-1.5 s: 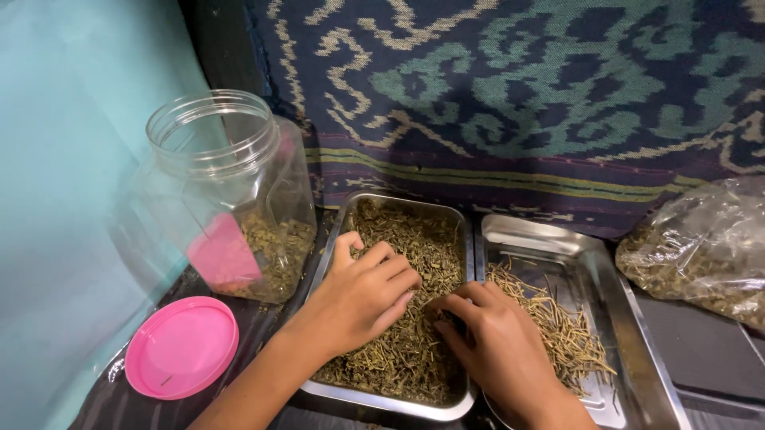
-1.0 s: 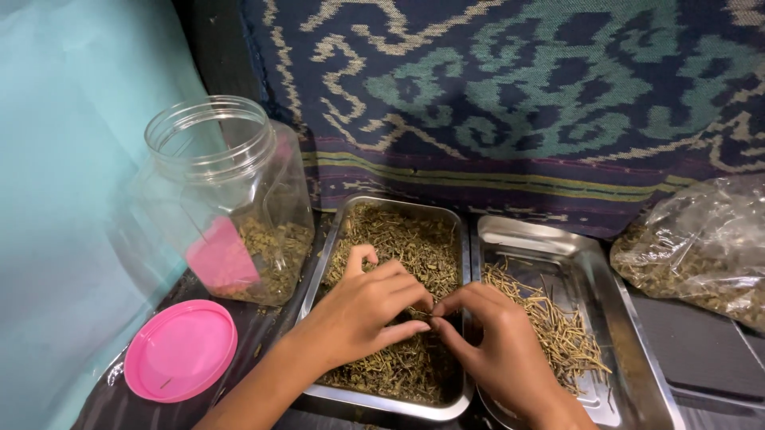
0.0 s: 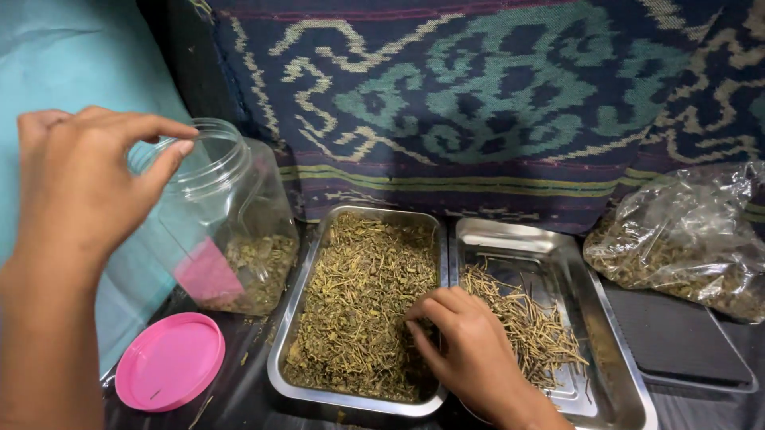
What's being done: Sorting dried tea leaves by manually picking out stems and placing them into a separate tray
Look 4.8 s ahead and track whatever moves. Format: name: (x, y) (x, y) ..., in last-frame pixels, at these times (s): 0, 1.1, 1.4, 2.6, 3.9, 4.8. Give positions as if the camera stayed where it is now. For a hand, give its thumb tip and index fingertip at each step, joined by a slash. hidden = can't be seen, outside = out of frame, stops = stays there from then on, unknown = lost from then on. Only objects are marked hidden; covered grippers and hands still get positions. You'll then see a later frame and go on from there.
left hand: (188, 145)/(190, 142) (351, 259)/(356, 251) (256, 162)/(262, 151) (353, 259)/(362, 251) (343, 258)/(348, 249) (340, 256)/(348, 248)
right hand: (407, 325)/(411, 319) (406, 331)/(406, 324) (406, 332)/(406, 325) (376, 374)/(351, 309) (412, 313)/(415, 301) (363, 321)/(368, 316)

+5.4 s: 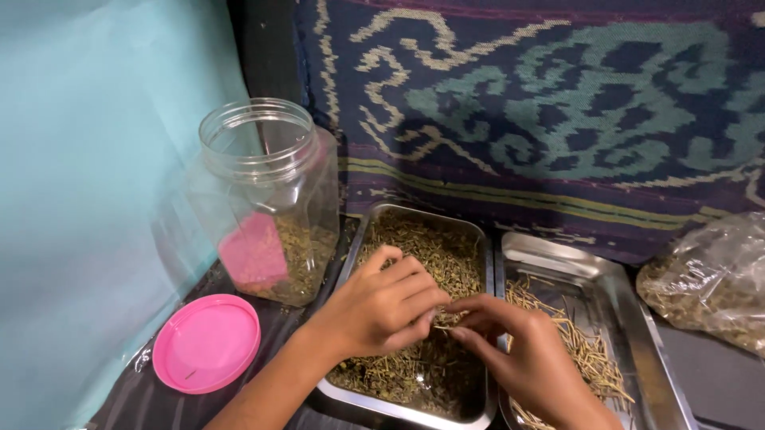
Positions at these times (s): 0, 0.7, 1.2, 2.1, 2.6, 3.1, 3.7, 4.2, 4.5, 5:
thin pale tea stem: hidden hidden hidden hidden (468, 323) (540, 272) hidden hidden hidden hidden
left hand: (430, 308)/(440, 300) (453, 327)/(443, 317) (398, 277)/(402, 254) (436, 303)/(444, 295) (461, 328)/(465, 318) (424, 306)/(430, 301) (419, 342)/(412, 327) (416, 332)/(409, 330) (431, 332)/(419, 330) (449, 335)/(440, 328)
right hand: (451, 336)/(446, 314) (462, 331)/(460, 332) (543, 311)/(538, 308) (477, 335)/(476, 314) (476, 331)/(478, 323) (567, 284)/(559, 272) (508, 312)/(505, 293) (475, 333)/(469, 322) (460, 342)/(460, 325) (471, 338)/(472, 332)

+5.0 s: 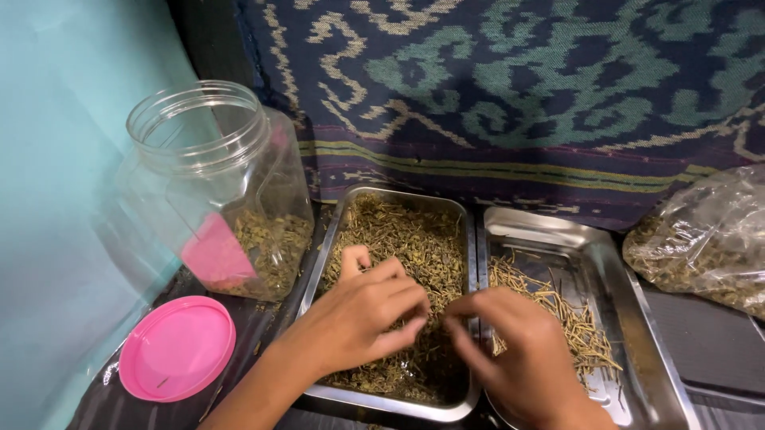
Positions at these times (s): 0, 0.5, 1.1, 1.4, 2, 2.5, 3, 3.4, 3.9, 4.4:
left hand: (426, 322)/(416, 315) (393, 274)/(405, 249) (393, 296)/(421, 271) (390, 298)/(414, 299) (409, 305)/(419, 294) (431, 325)/(431, 315) (413, 300)/(419, 285) (278, 150)/(281, 162) (202, 119)/(215, 115) (387, 311)/(390, 268)
right hand: (449, 323)/(449, 317) (509, 285)/(503, 273) (491, 295)/(488, 285) (471, 313)/(467, 296) (448, 328)/(446, 316) (441, 328)/(442, 322) (439, 329)/(441, 324) (442, 333)/(443, 325) stops

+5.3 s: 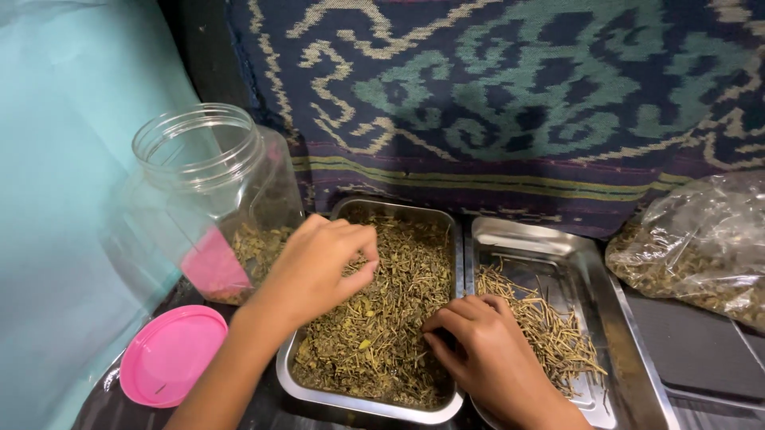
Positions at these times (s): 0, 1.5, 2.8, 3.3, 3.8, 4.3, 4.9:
left hand: (375, 265)/(373, 269) (394, 334)/(399, 310) (386, 277)/(387, 270) (395, 298)/(393, 289) (405, 298)/(413, 281) (427, 317)/(433, 299) (419, 329)/(414, 319)
right hand: (426, 338)/(427, 334) (427, 339)/(428, 335) (489, 302)/(489, 298) (469, 311)/(469, 302) (453, 318)/(448, 308) (440, 317)/(441, 312) (481, 310)/(479, 299)

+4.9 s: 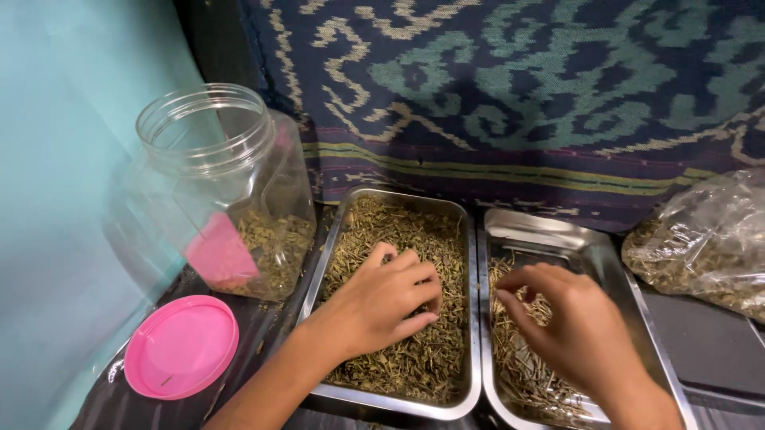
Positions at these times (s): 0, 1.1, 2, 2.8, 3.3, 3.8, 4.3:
left hand: (434, 323)/(429, 312) (457, 324)/(453, 299) (401, 323)/(388, 323) (387, 343)/(381, 339) (397, 317)/(392, 314) (393, 334)/(392, 317) (395, 304)/(396, 302)
right hand: (499, 304)/(496, 293) (479, 320)/(480, 316) (492, 312)/(490, 301) (488, 318)/(484, 311) stops

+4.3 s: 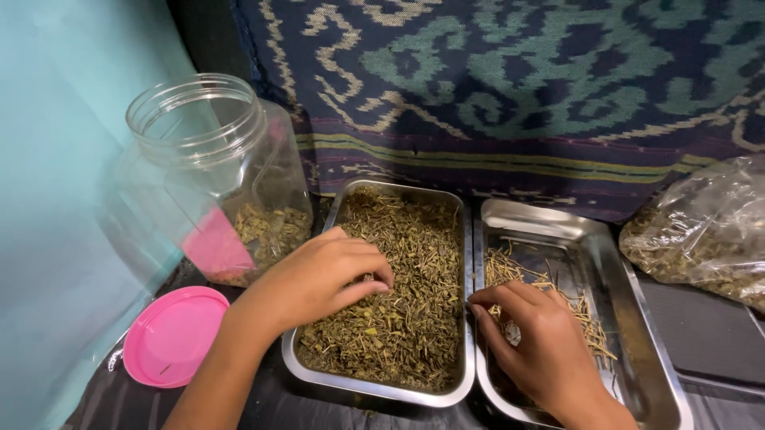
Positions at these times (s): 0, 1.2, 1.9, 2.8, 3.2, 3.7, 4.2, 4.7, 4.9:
thin pale tea stem: hidden hidden hidden hidden hidden (446, 309) (469, 296) hidden hidden
left hand: (386, 294)/(388, 292) (404, 292)/(412, 235) (422, 303)/(429, 276) (417, 309)/(409, 292) (419, 298)/(423, 286) (434, 311)/(430, 306) (438, 306)/(444, 276) (440, 301)/(427, 304) (446, 309)/(437, 310)
right hand: (478, 313)/(474, 306) (476, 316)/(473, 310) (475, 315)/(470, 309) (474, 315)/(470, 310) (473, 314)/(469, 309) (456, 330)/(457, 315) (489, 308)/(487, 297) (472, 317)/(471, 313) (462, 325)/(463, 306)

